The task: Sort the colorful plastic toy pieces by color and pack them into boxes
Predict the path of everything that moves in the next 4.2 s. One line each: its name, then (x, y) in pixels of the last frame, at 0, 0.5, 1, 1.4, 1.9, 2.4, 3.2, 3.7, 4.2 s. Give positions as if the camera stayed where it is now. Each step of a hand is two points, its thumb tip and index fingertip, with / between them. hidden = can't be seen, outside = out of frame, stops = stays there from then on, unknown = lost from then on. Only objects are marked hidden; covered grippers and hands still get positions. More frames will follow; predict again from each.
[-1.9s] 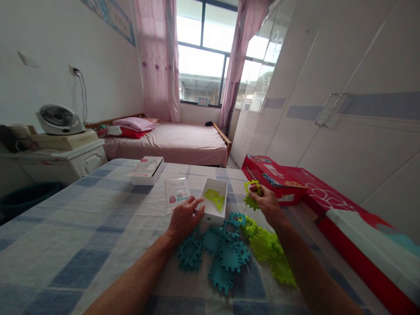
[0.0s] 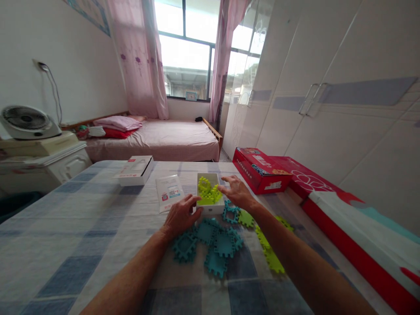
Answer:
bunch of lime green toy pieces: (274, 249) (274, 249) (273, 245) (267, 245) (211, 189) (207, 190) stops
lime green square toy piece: (246, 218) (246, 218) (246, 218) (246, 218) (246, 218) (246, 218) (211, 196) (207, 198) (207, 198)
left hand: (200, 209)/(202, 202) (201, 208)/(202, 201) (200, 208)/(201, 201) (200, 208)/(202, 201) (200, 208)/(202, 202) (200, 209)/(203, 202) (200, 209)/(202, 197) (202, 209)/(202, 197) (188, 203)/(174, 189)
right hand: (219, 186)/(221, 179) (276, 265)/(267, 222) (271, 244)/(261, 226) (265, 240)/(257, 223) (211, 191)/(209, 176) (238, 214)/(238, 200) (215, 198)/(218, 190) (210, 189)/(209, 188) (238, 195)/(233, 191)

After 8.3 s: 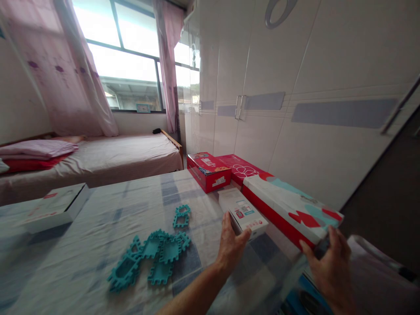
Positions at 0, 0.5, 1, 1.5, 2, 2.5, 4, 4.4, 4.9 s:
white cardboard box tray: (59, 214) (59, 214) (59, 214) (59, 214) (59, 214) (90, 199) (142, 212) (144, 211) (150, 206)
white lid with red logo: (52, 202) (52, 202) (52, 202) (52, 202) (52, 202) (84, 191) (110, 218) stops
teal frame toy piece: (182, 216) (182, 216) (182, 216) (182, 216) (182, 216) (182, 216) hidden (174, 231) (192, 218)
right hand: (304, 240)/(335, 226) (257, 242)/(272, 219) (254, 230)/(260, 214) (238, 231)/(242, 211) (227, 228)/(231, 212) (224, 230)/(224, 217) (165, 253)/(157, 234) (171, 241)/(163, 228) (185, 218)/(184, 215)

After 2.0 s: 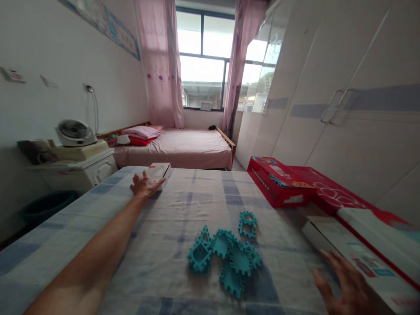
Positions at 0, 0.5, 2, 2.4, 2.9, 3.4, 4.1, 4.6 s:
white cardboard box tray: (159, 178) (178, 178) (218, 207) (222, 207) (231, 205) stops
white lid with red logo: (157, 171) (175, 171) (189, 200) stops
teal frame toy piece: (247, 224) (247, 224) hidden (242, 239) (266, 234) (238, 196) (232, 204) (232, 204)
teal square toy piece: (223, 243) (223, 243) (223, 243) (223, 243) (223, 243) (223, 243) (242, 239) (248, 238)
left hand: (166, 179)/(147, 173) (179, 184)/(169, 177) (205, 202)/(204, 194) (209, 202)/(207, 198) (220, 215)/(218, 197) (220, 219)/(224, 207) stops
right hand: (319, 273)/(325, 253) (315, 273)/(311, 253) (235, 260)/(227, 234) (241, 249)/(232, 230) (260, 231)/(256, 227) (239, 194)/(236, 192) (246, 242)/(248, 226) (249, 246)/(249, 237)

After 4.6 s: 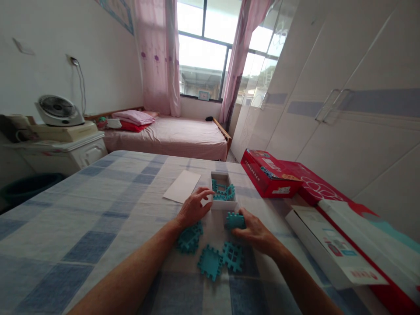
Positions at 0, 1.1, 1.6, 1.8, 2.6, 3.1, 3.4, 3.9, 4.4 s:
teal square toy piece: (235, 221) (218, 188) (218, 191) (217, 189) (221, 194) (221, 194) (221, 194) hidden hidden
teal window toy piece: (232, 255) (232, 255) (232, 255) (232, 255) (232, 255) (227, 252) (214, 261) (221, 187) hidden
teal square toy piece: (211, 262) (211, 262) (211, 262) (211, 262) (211, 262) (211, 262) (210, 264) (221, 187) (220, 189)
left hand: (209, 203)/(216, 194) (207, 198)/(215, 191) (207, 198)/(215, 192) (207, 199)/(215, 192) (206, 197)/(213, 191) (202, 195)/(208, 190) (201, 193)/(206, 188) (199, 190)/(202, 187) (196, 188)/(199, 185)
right hand: (235, 228)/(236, 221) (217, 193)/(213, 187) (222, 191)/(219, 190) (219, 185)/(215, 178) (225, 229)/(224, 217) (222, 266)/(223, 245) (212, 279)/(208, 255) (221, 189)/(228, 177) (183, 257)/(187, 221)

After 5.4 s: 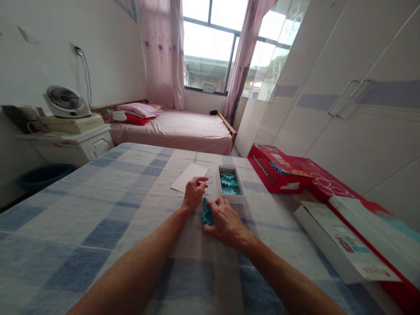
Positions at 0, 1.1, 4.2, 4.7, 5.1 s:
white lid with red logo: (188, 178) (194, 176) (311, 235) stops
bunch of teal toy pieces: (207, 214) (230, 180) hidden hidden hidden
left hand: (206, 183)/(209, 180) (196, 186)/(186, 177) unknown
right hand: (205, 226)/(207, 208) (250, 196)/(246, 190) unknown

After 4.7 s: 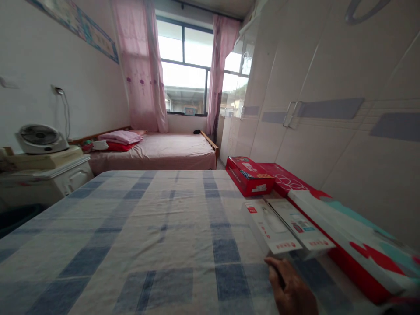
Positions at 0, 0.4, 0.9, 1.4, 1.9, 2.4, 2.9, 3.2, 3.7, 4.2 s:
white lid with pink and blue picture: (298, 222) (298, 222) (298, 222) (290, 219) (302, 224) (302, 224) (290, 214) (290, 214) (301, 223) (301, 223)
white lid with red logo: (271, 224) (271, 224) (271, 224) (271, 224) (271, 224) (271, 224) (271, 224) (271, 224) (266, 215) (273, 223)
right hand: (272, 269)/(265, 261) (275, 269)/(266, 259) (288, 204)/(278, 195) (279, 203)/(270, 201) (263, 223)/(252, 211) (240, 243)/(228, 229) (294, 229)/(284, 220) (292, 225)/(284, 217) (256, 240)/(250, 223) (221, 234)/(215, 224)

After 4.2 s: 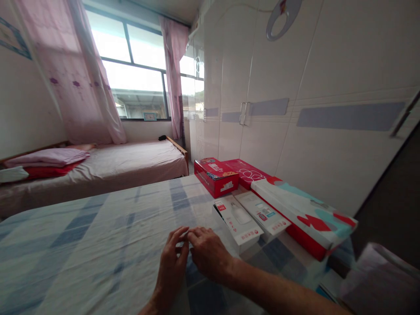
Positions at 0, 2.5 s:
left hand: (188, 241)/(189, 231) (201, 215)/(200, 201)
right hand: (192, 250)/(184, 241) (180, 241)/(177, 229)

